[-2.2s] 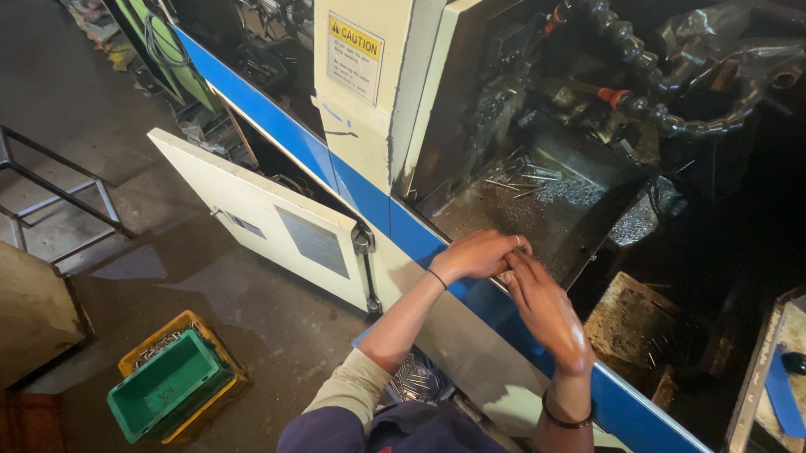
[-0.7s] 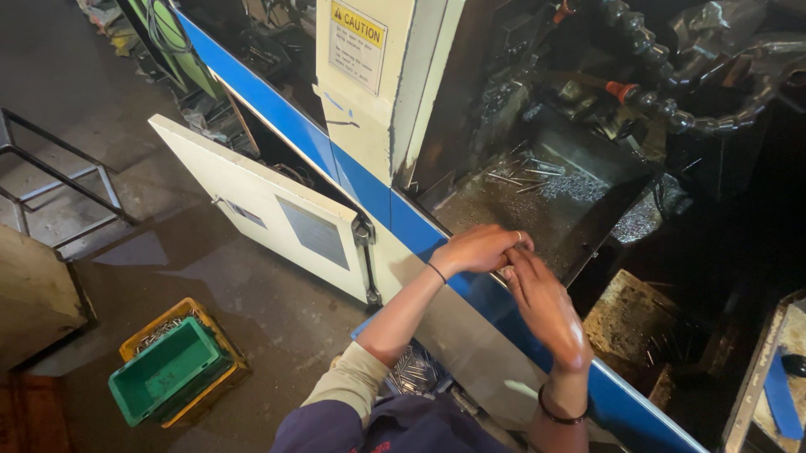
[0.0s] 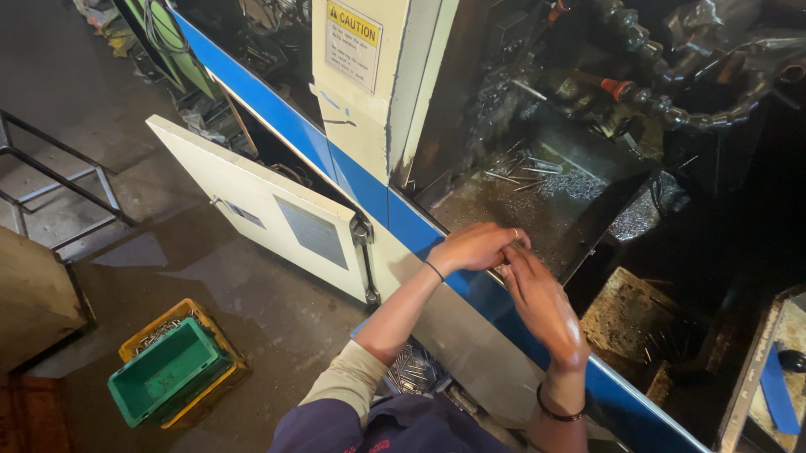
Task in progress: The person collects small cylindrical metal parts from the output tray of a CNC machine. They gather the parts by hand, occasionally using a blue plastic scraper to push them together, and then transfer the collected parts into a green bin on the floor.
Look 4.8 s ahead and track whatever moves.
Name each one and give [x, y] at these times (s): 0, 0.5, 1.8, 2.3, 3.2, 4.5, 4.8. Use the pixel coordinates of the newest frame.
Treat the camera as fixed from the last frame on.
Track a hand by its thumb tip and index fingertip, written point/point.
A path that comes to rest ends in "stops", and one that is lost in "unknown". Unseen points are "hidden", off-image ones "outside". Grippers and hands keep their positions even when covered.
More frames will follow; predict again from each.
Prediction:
left hand: [497, 256]/[525, 245] [499, 258]/[525, 244] [503, 259]/[526, 244] [506, 261]/[524, 245] [507, 263]/[515, 253] [503, 267]/[517, 249] [498, 265]/[509, 251]
right hand: [504, 270]/[505, 246] [503, 271]/[508, 246] [506, 271]/[508, 248] [505, 269]/[508, 247] [503, 276]/[503, 255] [500, 285]/[501, 258] [498, 286]/[501, 252]

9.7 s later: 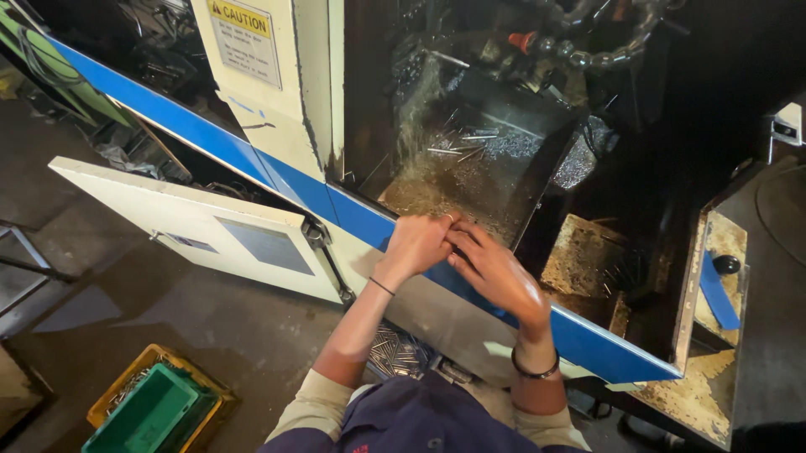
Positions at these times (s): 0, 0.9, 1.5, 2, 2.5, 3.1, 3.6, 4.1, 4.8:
left hand: [448, 240]/[455, 221] [448, 241]/[459, 219] [448, 242]/[458, 220] [448, 242]/[458, 219] [448, 240]/[455, 221] [537, 300]/[595, 280] [512, 258]/[535, 241] [480, 240]/[452, 251] [478, 242]/[449, 255]
right hand: [450, 259]/[447, 232] [450, 259]/[446, 231] [451, 260]/[445, 231] [449, 259]/[445, 231] [449, 259]/[446, 230] [511, 280]/[511, 248] [462, 265]/[464, 242] [450, 276]/[459, 258] [449, 283]/[459, 261]

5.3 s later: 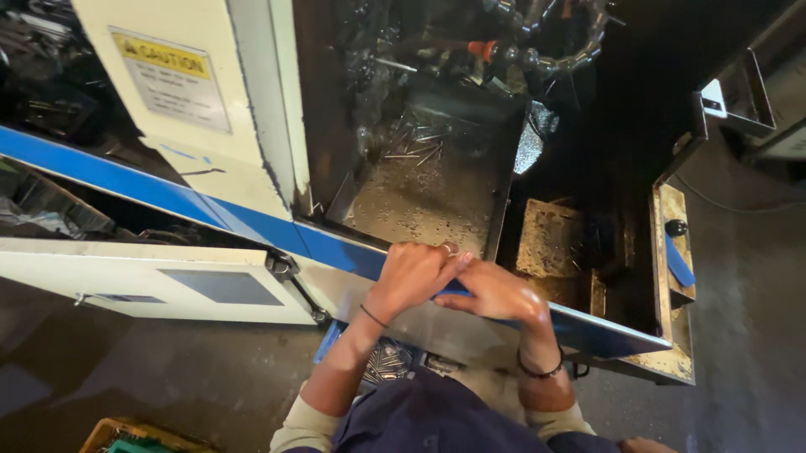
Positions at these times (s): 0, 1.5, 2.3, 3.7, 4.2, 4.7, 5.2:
left hand: [468, 258]/[450, 256] [434, 218]/[415, 196] [409, 227]/[397, 203] [407, 229]/[399, 216] [398, 208]/[399, 206] [411, 220]/[406, 217] [407, 225]/[402, 220]
right hand: [441, 306]/[444, 280] [444, 257]/[440, 230] [448, 236]/[452, 214] [445, 239]/[443, 213] [445, 241]/[444, 217] [443, 244]/[441, 223] [443, 247]/[443, 224]

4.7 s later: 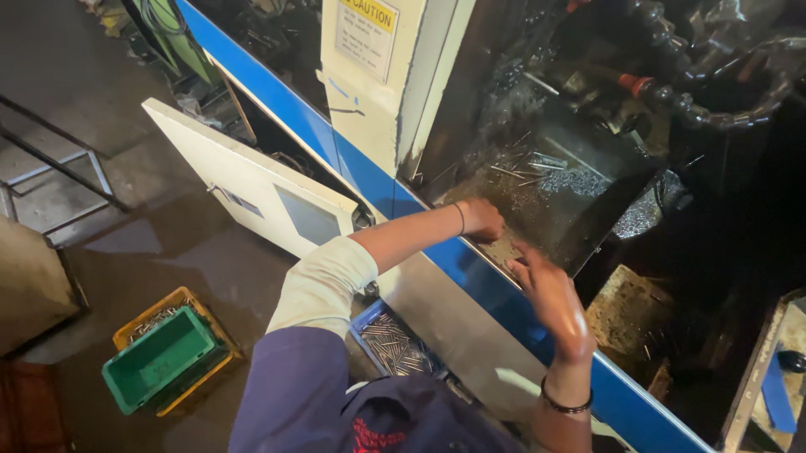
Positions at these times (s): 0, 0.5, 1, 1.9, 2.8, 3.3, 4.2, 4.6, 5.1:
blue plastic scraper: [776, 395] [776, 395] [776, 395] [776, 395] [776, 395] [776, 395] [776, 395] [673, 291] [586, 202]
left hand: [489, 236]/[486, 232] [483, 240]/[481, 234] [499, 235]/[498, 223] [500, 225]/[495, 215] [500, 224]/[496, 218] [503, 239]/[473, 242] [501, 239]/[473, 245] [508, 241]/[491, 244] [500, 222]/[488, 212]
right hand: [512, 264]/[517, 245] [510, 267]/[519, 247] [509, 263]/[512, 241] [508, 264]/[514, 243] [507, 265]/[510, 244] [507, 265]/[509, 243] [791, 378]/outside [727, 365]/[756, 360] [612, 222]/[607, 207]

